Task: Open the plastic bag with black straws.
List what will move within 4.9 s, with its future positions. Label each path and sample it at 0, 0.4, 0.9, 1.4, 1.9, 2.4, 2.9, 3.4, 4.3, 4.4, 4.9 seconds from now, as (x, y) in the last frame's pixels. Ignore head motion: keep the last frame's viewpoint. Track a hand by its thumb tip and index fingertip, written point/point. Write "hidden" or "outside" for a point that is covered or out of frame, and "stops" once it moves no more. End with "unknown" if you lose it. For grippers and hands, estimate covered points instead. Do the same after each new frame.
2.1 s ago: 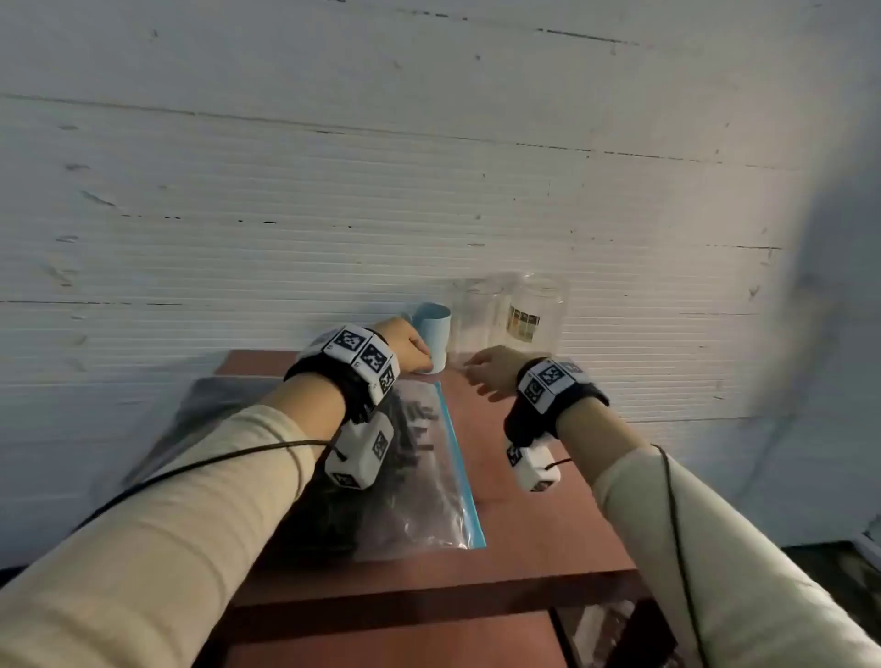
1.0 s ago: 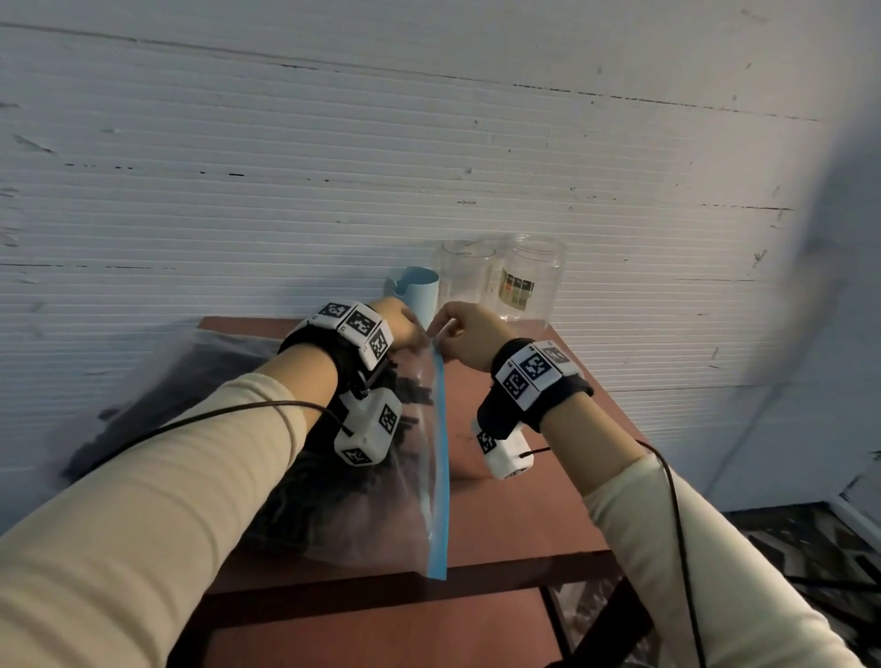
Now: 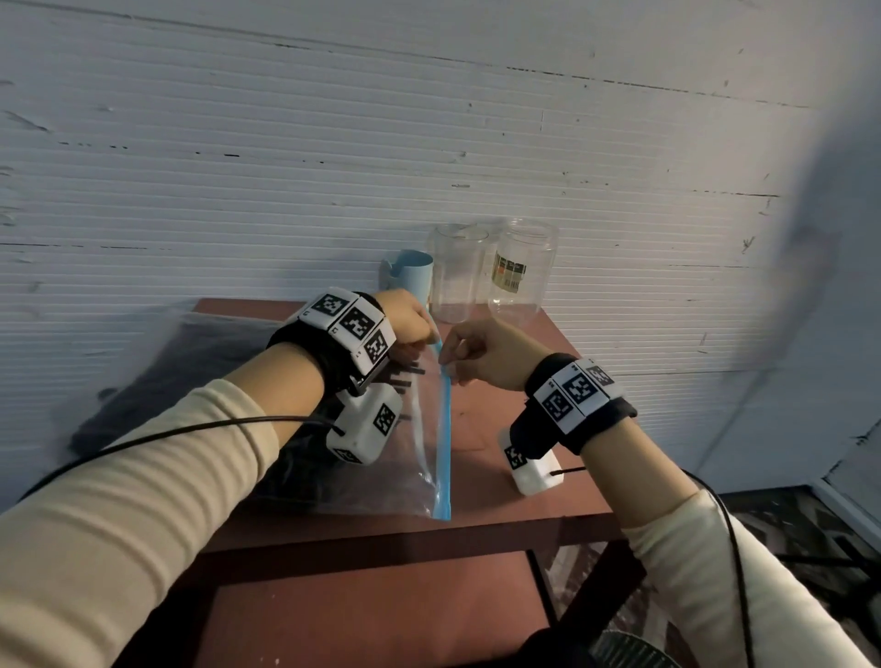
clear zip bag of black straws: (306, 441) (311, 444) (301, 431) (296, 426) (287, 429) (296, 414) (277, 338) (287, 282) (306, 342) (306, 347) (331, 359)
left hand: (433, 337)/(437, 340) (437, 355)/(440, 341) (412, 306)/(412, 301) (399, 301)/(400, 299) (391, 323)/(401, 305) (332, 293)/(332, 288) (264, 233)/(291, 163) (262, 200)/(274, 111) (244, 239)/(259, 240) (243, 241)/(256, 253) (256, 284)/(283, 291)
right hand: (454, 368)/(445, 364) (447, 361)/(441, 355) (438, 406)/(430, 401) (431, 414)/(422, 415) (404, 336)/(395, 337) (361, 343)/(344, 326) (340, 274)/(320, 238) (381, 233)/(329, 164) (371, 266)/(365, 249) (372, 254)/(368, 256) (400, 282)/(387, 287)

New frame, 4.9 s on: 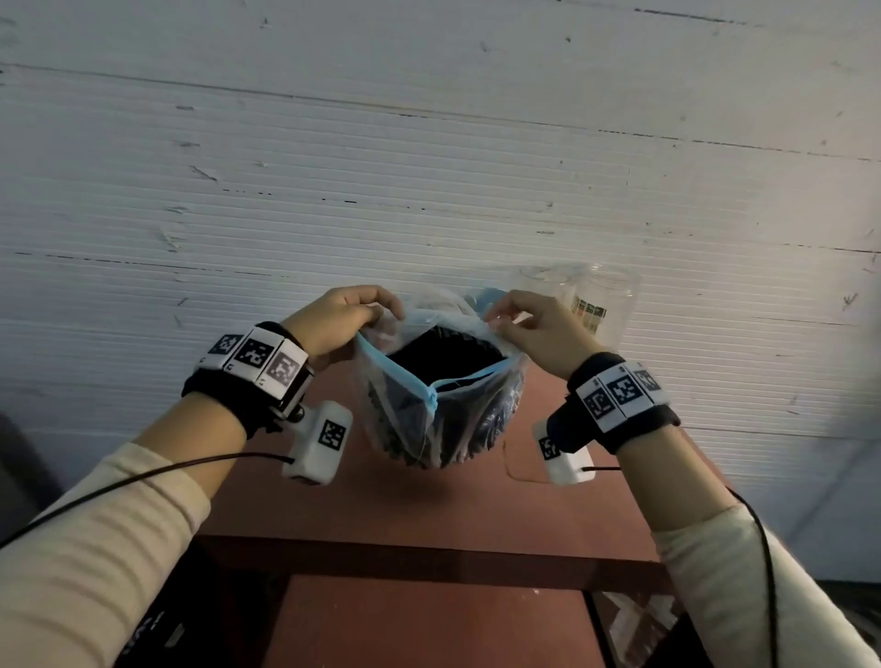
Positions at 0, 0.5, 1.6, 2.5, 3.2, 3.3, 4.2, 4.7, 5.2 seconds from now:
clear zip bag of black straws: (440, 383) (431, 373) (413, 325) (421, 336) (439, 332) (437, 334) (427, 335) (433, 334) (420, 350)
left hand: (376, 313)/(400, 320) (360, 307)/(391, 307) (364, 304)/(379, 260) (404, 356)/(358, 302) (411, 369)/(374, 314) (410, 367)/(372, 314) (402, 372)/(359, 318) (363, 316)/(358, 298) (351, 327)/(349, 306)
right hand: (498, 319)/(487, 323) (452, 416)/(435, 352) (445, 319)/(439, 300) (493, 275)/(504, 269) (516, 267)/(513, 275) (513, 263)/(511, 272) (491, 304)/(497, 284) (501, 320)/(501, 299) (496, 341)/(469, 293)

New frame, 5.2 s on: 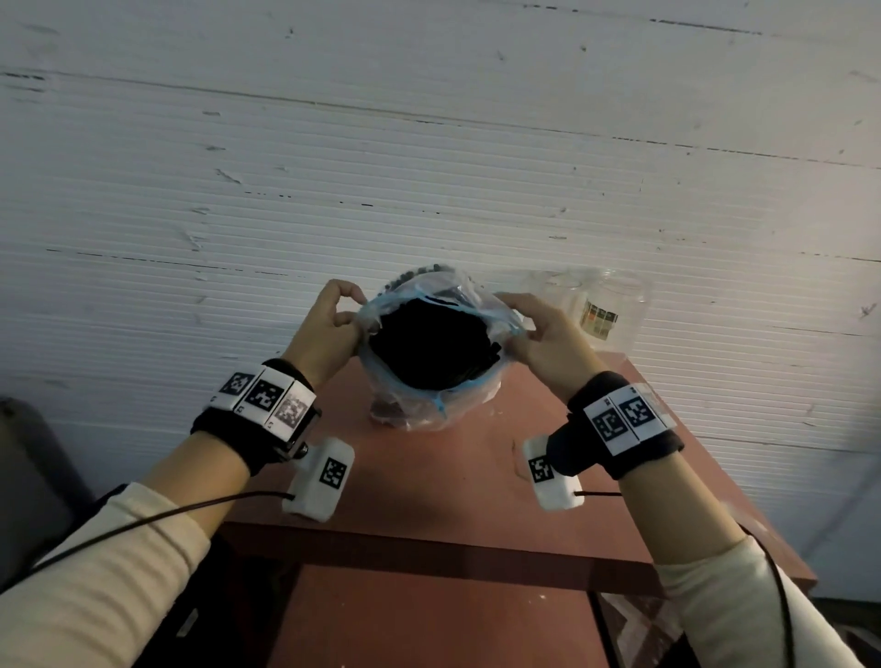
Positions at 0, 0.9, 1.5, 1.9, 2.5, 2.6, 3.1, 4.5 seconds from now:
clear zip bag of black straws: (434, 348) (434, 386) (435, 398) (440, 404) (441, 407) (439, 400) (429, 389) (424, 379)
left hand: (367, 325)/(366, 304) (399, 327)/(402, 315) (383, 318)/(405, 313) (398, 320)/(423, 309) (381, 331)/(415, 330) (376, 329)/(417, 325) (370, 328)/(394, 316) (367, 342)/(389, 306)
right hand: (508, 342)/(483, 294) (482, 340)/(482, 324) (481, 343)/(479, 302) (472, 324)/(469, 319) (470, 327)/(465, 322) (469, 325)/(466, 322) (489, 334)/(501, 360) (483, 358)/(471, 331)

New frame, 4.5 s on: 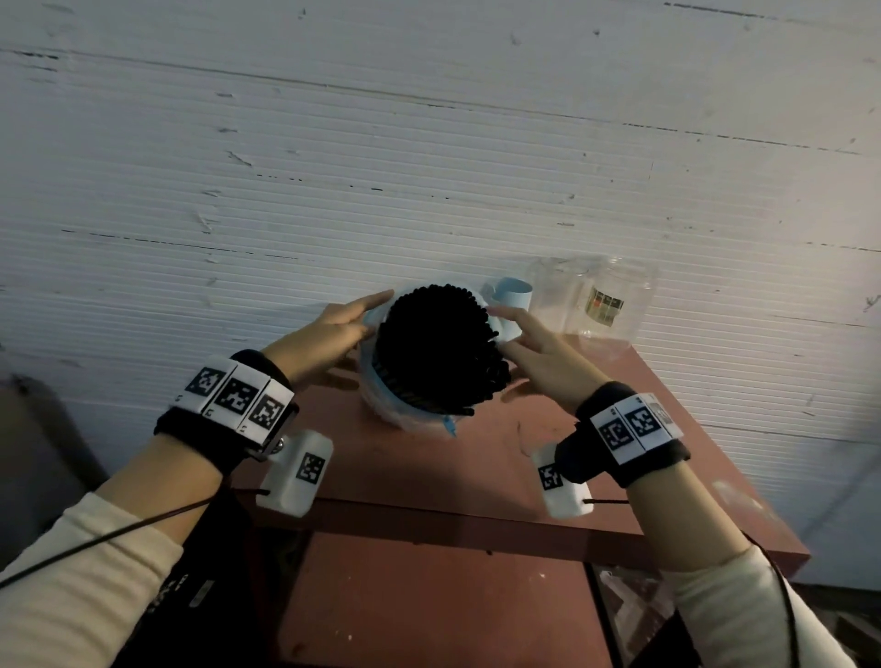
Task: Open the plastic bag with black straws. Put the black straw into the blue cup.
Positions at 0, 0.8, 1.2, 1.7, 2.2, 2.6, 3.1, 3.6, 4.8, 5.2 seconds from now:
clear zip bag of black straws: (434, 358) (439, 349) (439, 348) (448, 348) (458, 356) (437, 318) (414, 331) (420, 330) (412, 338) (411, 340)
blue cup: (511, 300) (511, 300) (511, 300) (511, 300) (511, 300) (511, 300) (511, 300) (503, 298) (566, 350) (585, 341)
left hand: (378, 321)/(400, 287) (393, 329)/(406, 288) (389, 348)/(401, 292) (407, 340)/(405, 297) (420, 337)/(418, 299) (422, 276)/(419, 240) (421, 304)/(425, 273) (428, 316)/(434, 287) (419, 326)/(428, 297) (408, 318)/(422, 292)
right hand: (492, 339)/(480, 313) (490, 339)/(491, 298) (483, 343)/(481, 295) (470, 255)/(470, 212) (460, 297)/(435, 272) (495, 284)/(484, 245) (490, 295)/(489, 286) (491, 298)/(520, 306) (559, 340)/(595, 332) (523, 303)/(540, 277)

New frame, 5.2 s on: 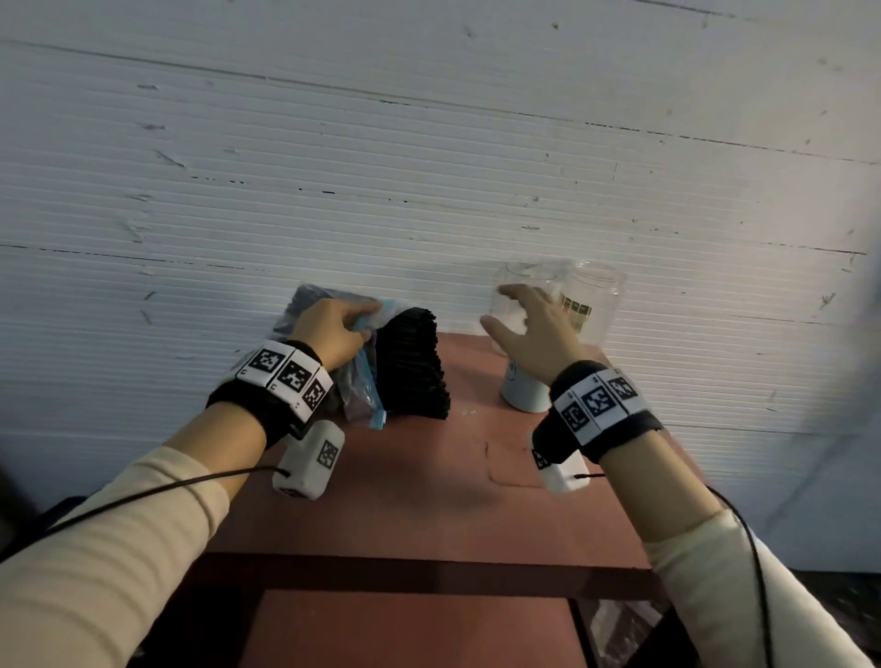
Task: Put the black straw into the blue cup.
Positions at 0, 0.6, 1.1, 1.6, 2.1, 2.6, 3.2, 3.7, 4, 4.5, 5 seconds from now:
bundle of black straws: hidden (425, 327) (438, 333) (449, 334) (441, 334) (483, 333) (653, 281) (597, 390) (590, 388) (573, 370) (620, 365)
left hand: (364, 334)/(378, 304) (369, 329)/(377, 299) (374, 335)/(380, 304) (380, 333)/(384, 301) (377, 334)/(389, 301) (457, 319)/(451, 285) (654, 301)/(616, 314) (633, 392)/(616, 399) (627, 413)/(613, 418) (611, 392)/(594, 421) (643, 422)/(618, 415)
right hand: (486, 316)/(504, 287) (432, 332)/(427, 325) (453, 329)/(448, 318) (467, 326)/(460, 316) (443, 320)/(434, 308) (534, 330)/(518, 319) (711, 232)/(703, 188) (611, 324)/(593, 302) (594, 329)/(585, 293) (592, 330)/(615, 264) (585, 354)/(591, 359)

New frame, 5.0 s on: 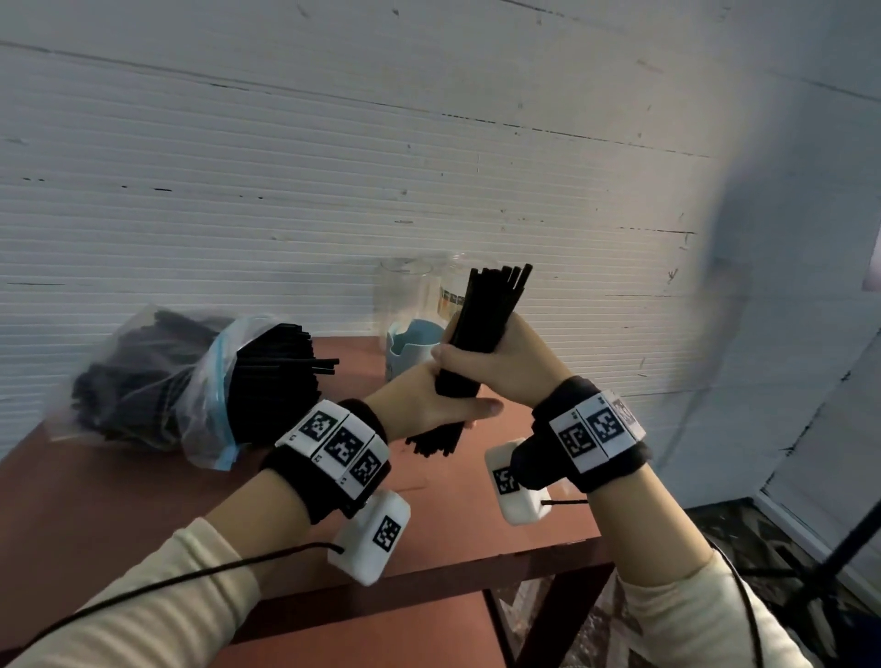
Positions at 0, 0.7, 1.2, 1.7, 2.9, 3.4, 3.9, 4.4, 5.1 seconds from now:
clear zip bag of black straws: (193, 386) (193, 386) (193, 386) (193, 386) (192, 401) (195, 400) (194, 401) (187, 406) (152, 386)
blue cup: (412, 350) (446, 384) (449, 395) (436, 390) stops
bundle of black straws: (471, 355) (496, 268) (456, 316) (440, 324) stops
bundle of black straws: hidden hidden hidden hidden (278, 375) (297, 377) (277, 374) (316, 364) (410, 327)
left hand: (499, 409)/(480, 405) (470, 381)/(426, 342) (477, 395)/(440, 350) (430, 347)/(413, 305) (207, 364)/(227, 344) (217, 358)/(230, 340) (213, 355)/(229, 336) (227, 359)/(234, 333) (413, 344)/(386, 348)
right hand: (435, 349)/(443, 353) (468, 252)/(480, 267) (424, 324)/(449, 328) (458, 269)/(476, 245) (277, 374)/(275, 353) (319, 364)/(323, 340) (283, 367)/(275, 345) (352, 353)/(339, 343) (430, 307)/(419, 278)

